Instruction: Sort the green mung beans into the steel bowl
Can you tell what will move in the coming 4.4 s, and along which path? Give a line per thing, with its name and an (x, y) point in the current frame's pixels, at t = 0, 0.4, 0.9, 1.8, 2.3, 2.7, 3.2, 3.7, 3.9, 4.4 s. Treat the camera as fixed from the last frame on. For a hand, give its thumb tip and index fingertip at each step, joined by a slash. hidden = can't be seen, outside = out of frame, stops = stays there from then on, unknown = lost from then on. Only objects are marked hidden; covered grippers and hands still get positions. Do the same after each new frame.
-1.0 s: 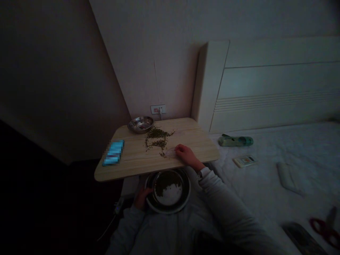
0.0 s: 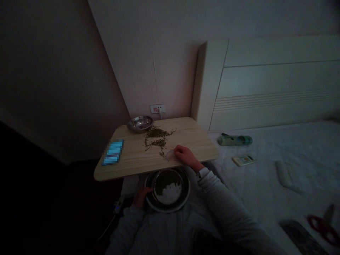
clear plastic scraper: (170, 154) (169, 157) (170, 154) (169, 153) (164, 155) (160, 160) (167, 149) (166, 153) (165, 153) (162, 155)
right hand: (177, 153)/(176, 154) (175, 156)/(174, 158) (177, 154)/(174, 154) (176, 153)/(173, 153) (170, 155)/(167, 153) (167, 159)/(163, 161) (173, 148)/(169, 147) (173, 150)/(169, 149) (172, 151)/(168, 150) (168, 156)/(165, 154)

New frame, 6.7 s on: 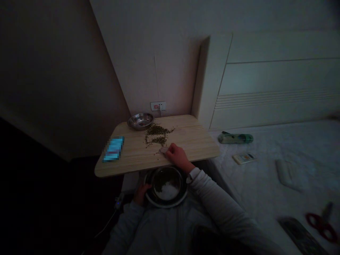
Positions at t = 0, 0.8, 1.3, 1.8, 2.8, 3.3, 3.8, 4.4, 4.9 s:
clear plastic scraper: (164, 150) (157, 151) (152, 158) (155, 162) (164, 152) (168, 151) (164, 153) stops
right hand: (167, 152)/(169, 153) (162, 150)/(161, 149) (158, 155)/(155, 153) (163, 160)/(159, 159) (170, 151)/(169, 150) (174, 148)/(173, 149) (170, 152)/(169, 152) stops

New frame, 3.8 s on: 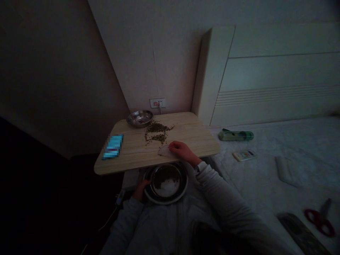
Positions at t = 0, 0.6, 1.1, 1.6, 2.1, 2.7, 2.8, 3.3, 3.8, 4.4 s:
clear plastic scraper: (164, 150) (164, 150) (165, 148) (164, 149) (166, 148) (165, 144) (164, 144) (164, 145) (170, 146) (176, 142)
right hand: (170, 149)/(169, 149) (171, 149)/(168, 148) (171, 148)/(169, 147) (170, 149)/(168, 149) (173, 149)/(173, 150) (172, 143)/(167, 142) (172, 143)/(166, 143) (172, 144)/(167, 144) (177, 144)/(172, 145) (183, 141)/(179, 140)

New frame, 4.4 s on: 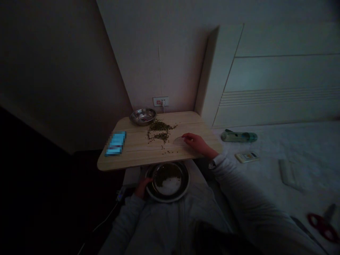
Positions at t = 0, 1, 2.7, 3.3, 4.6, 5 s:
clear plastic scraper: (178, 141) (172, 155) (166, 144) (157, 146) (179, 150) (175, 150)
right hand: (186, 141)/(181, 139) (180, 154)/(175, 152) (170, 142)/(166, 140) (162, 143)/(158, 140) (185, 148)/(181, 146) (182, 150)/(177, 148)

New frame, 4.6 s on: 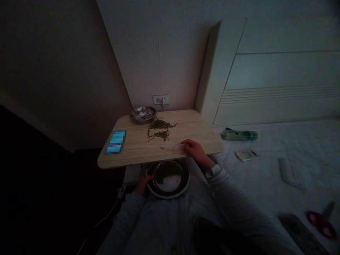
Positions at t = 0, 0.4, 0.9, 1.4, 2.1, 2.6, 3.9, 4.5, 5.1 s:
clear plastic scraper: (178, 148) (175, 148) (171, 145) (171, 147) (171, 148) (172, 146) (172, 147) (171, 149) (172, 152)
right hand: (185, 146)/(181, 144) (181, 148)/(177, 146) (179, 143)/(175, 142) (178, 145)/(174, 144) (178, 146)/(174, 145) (179, 144)/(176, 143) (178, 144)/(173, 144) (178, 146)/(173, 144) (177, 148)/(172, 147)

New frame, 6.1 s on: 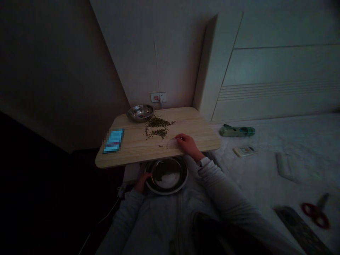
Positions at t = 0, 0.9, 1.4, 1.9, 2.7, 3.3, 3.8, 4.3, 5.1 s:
clear plastic scraper: (172, 143) (171, 144) (171, 146) (172, 149) (163, 143) (164, 147) (168, 150) (168, 148) (165, 152)
right hand: (179, 140)/(175, 139) (178, 141)/(174, 140) (178, 142)/(174, 142) (177, 146)/(174, 146) (169, 139)/(165, 138) (170, 143)/(165, 142) (174, 148)/(172, 146) (174, 147)/(171, 145) (170, 151)/(168, 149)

